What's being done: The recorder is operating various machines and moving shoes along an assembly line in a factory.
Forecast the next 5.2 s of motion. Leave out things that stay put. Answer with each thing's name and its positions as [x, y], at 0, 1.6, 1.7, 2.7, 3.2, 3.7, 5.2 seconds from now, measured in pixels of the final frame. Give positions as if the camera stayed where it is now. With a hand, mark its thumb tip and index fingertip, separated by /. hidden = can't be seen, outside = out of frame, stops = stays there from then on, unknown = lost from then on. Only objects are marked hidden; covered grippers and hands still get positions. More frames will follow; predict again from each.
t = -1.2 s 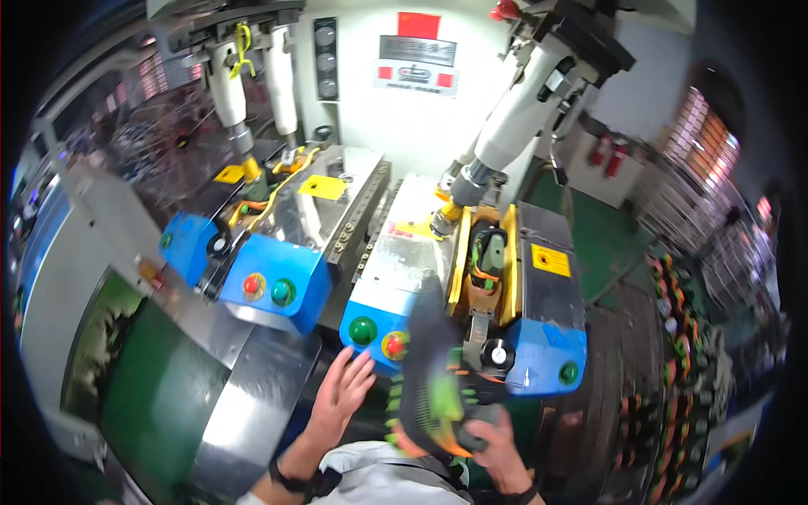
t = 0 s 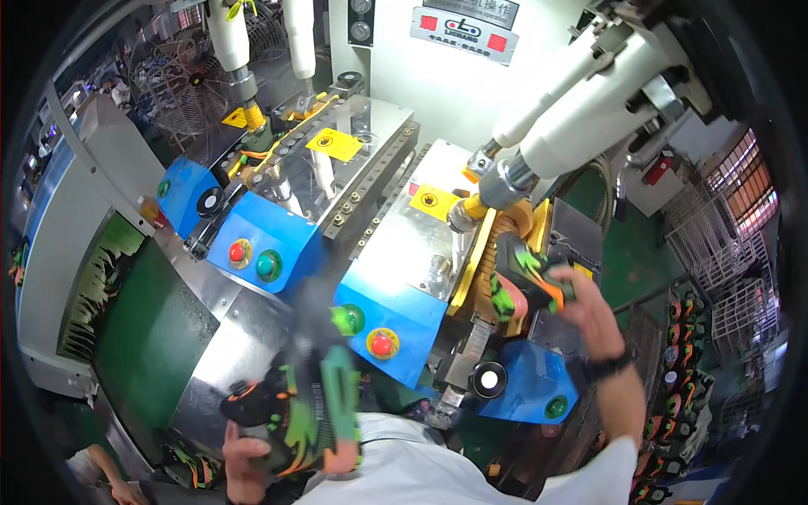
black and green sneaker: [528, 278] [397, 297] [397, 297] hidden hidden hidden hidden
black and green sneaker: [303, 398] [215, 397] [206, 400] [115, 426] [102, 421] [106, 423] [103, 410]
left hand: [260, 449]/[257, 385] [224, 435]/[208, 409] [211, 435]/[199, 404] [106, 424]/[114, 422] [101, 444]/[106, 435] [96, 457]/[98, 440] [91, 444]/[95, 427]
right hand: [552, 268]/[543, 268] [253, 400]/[249, 392] [249, 400]/[246, 395] [141, 412]/[152, 424] [137, 419]/[146, 419] [169, 446]/[169, 418] [160, 438]/[159, 410]

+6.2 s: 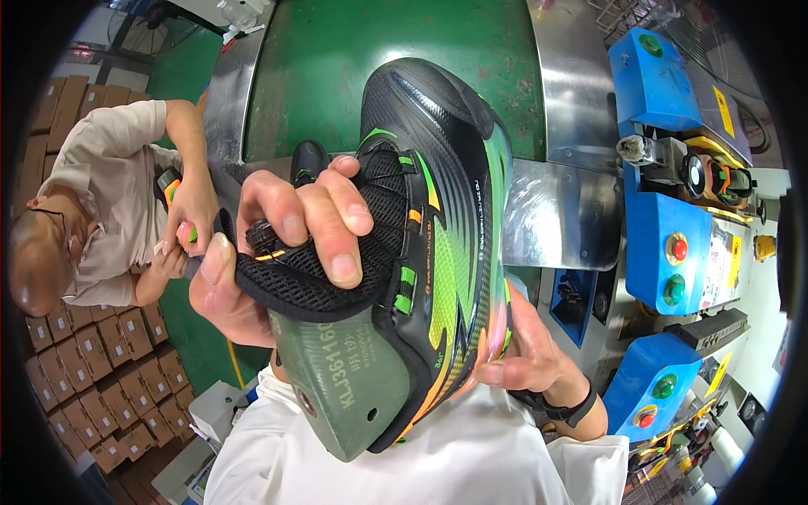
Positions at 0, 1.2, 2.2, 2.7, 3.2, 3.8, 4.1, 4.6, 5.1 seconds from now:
black and green sneaker: [404, 252] [411, 245] [411, 231] [445, 230] [354, 192] [345, 189] [330, 192] hidden hidden
left hand: [203, 252]/[274, 233] [210, 242]/[284, 222] [327, 143]/[365, 150] [415, 111]/[431, 149] [365, 192]/[350, 181] [337, 224]/[308, 201] [399, 123]/[367, 96] [375, 42]/[355, 35] [379, 51]/[360, 46]
right hand: [475, 377]/[459, 260] [487, 365]/[462, 249] [492, 290]/[495, 217] [474, 305]/[484, 203] [481, 293]/[478, 252] [486, 274]/[480, 242] [473, 227]/[467, 202] [465, 5]/outside outside

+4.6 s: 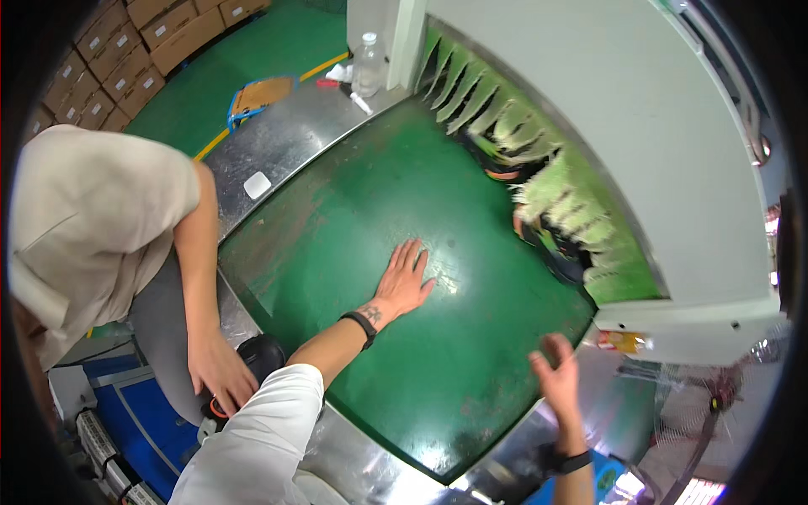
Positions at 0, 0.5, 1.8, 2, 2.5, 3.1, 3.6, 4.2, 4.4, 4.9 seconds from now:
black and green sneaker: outside outside outside outside outside [436, 444] outside outside outside outside
black and green sneaker: [550, 242] [560, 236] outside outside outside outside outside stops
left hand: [435, 280]/[430, 250] [431, 286]/[423, 256] outside outside outside [384, 428]/[381, 415] outside/[425, 500] outside outside outside/[410, 495]
right hand: [534, 358]/[554, 335] [551, 256]/[559, 255] outside outside outside outside outside outside outside outside

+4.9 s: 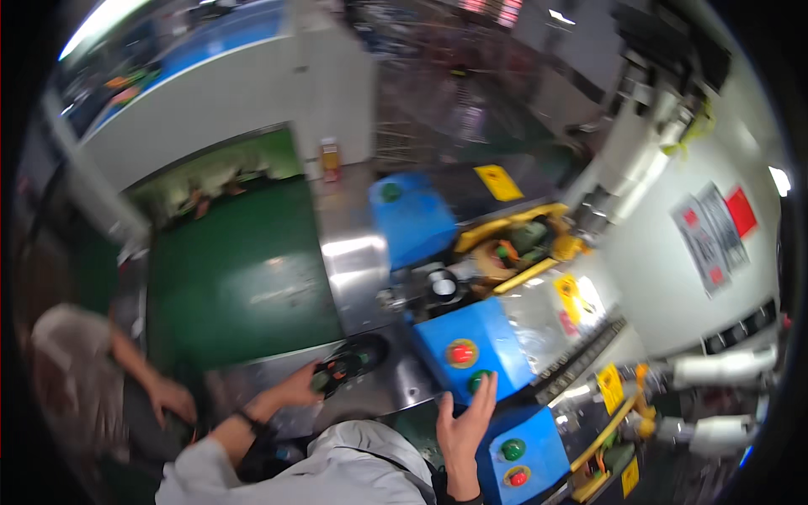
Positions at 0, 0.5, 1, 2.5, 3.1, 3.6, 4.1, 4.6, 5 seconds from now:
black and green sneaker: [350, 362] [297, 431] [204, 403] [169, 398] stops
left hand: [325, 397]/[330, 363] [300, 446]/[299, 428] [225, 435]/[210, 412] [277, 394]/[238, 369] [274, 396]/[237, 371] [272, 395]/[233, 371] [270, 396]/[233, 371] [264, 391]/[235, 373] [276, 410]/[276, 414]
right hand: [450, 398]/[485, 379] [384, 458]/[388, 440] [282, 425]/[284, 407] [332, 356]/[337, 355] [328, 357]/[341, 357] [320, 359]/[324, 356] [319, 360]/[327, 358] [314, 369]/[321, 363] [313, 390]/[313, 378]

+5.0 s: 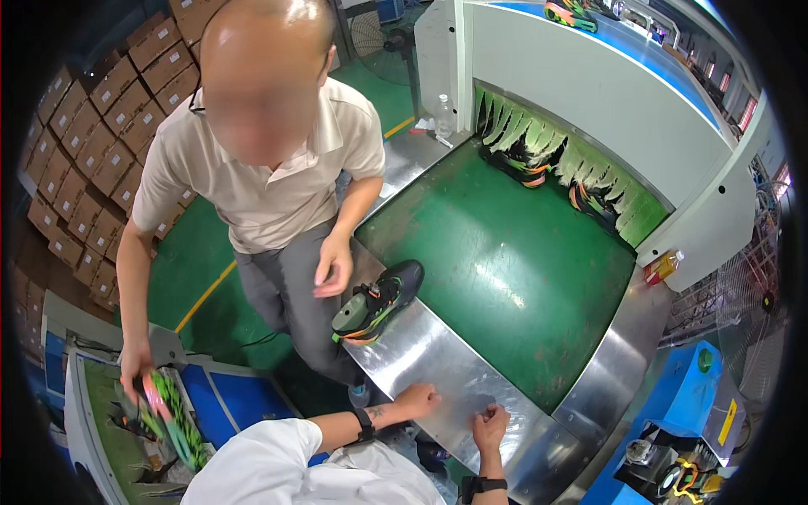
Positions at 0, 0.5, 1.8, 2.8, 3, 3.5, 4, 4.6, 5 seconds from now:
black and green sneaker: [518, 165] [518, 165] [517, 166] outside hidden hidden hidden hidden hidden
left hand: [440, 401]/[431, 399] [436, 391]/[433, 387] [468, 239]/[457, 226] [566, 493]/[584, 476] outside unknown
right hand: [480, 417]/[490, 409] [483, 418]/[490, 413] [518, 167]/[523, 151] outside unknown

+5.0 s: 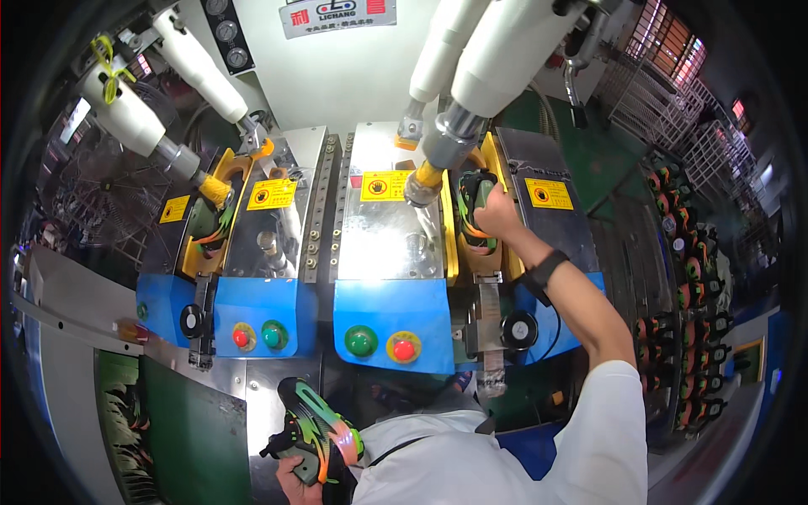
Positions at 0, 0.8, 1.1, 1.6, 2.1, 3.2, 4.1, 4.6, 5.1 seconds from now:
black and green sneaker: [316, 432] outside outside outside outside outside hidden hidden hidden
black and green sneaker: [211, 221] [211, 221] [211, 221] [211, 221] [211, 221] [211, 221] [148, 322] [229, 452] [218, 430]
black and green sneaker: [477, 211] [466, 239] [466, 239] [466, 239] [466, 239] [466, 239] hidden hidden hidden
black and green sneaker: hidden [139, 412] [139, 412] [139, 412] [147, 422] [252, 446] [183, 255] [214, 228] [179, 238]
left hand: [297, 460]/[293, 441] outside outside [202, 468]/[192, 472] [212, 480]/[205, 486] [213, 435]/[206, 411] [143, 379]/[141, 365] [226, 479]/[236, 473] [220, 474]/[217, 468]
right hand: [481, 212]/[490, 191] [338, 463]/[330, 451] [321, 426]/[318, 418] [173, 433]/[161, 416] [158, 424]/[151, 405] [301, 469]/[297, 432] [206, 241]/[210, 241] [213, 209]/[224, 194] [208, 296]/[206, 254]

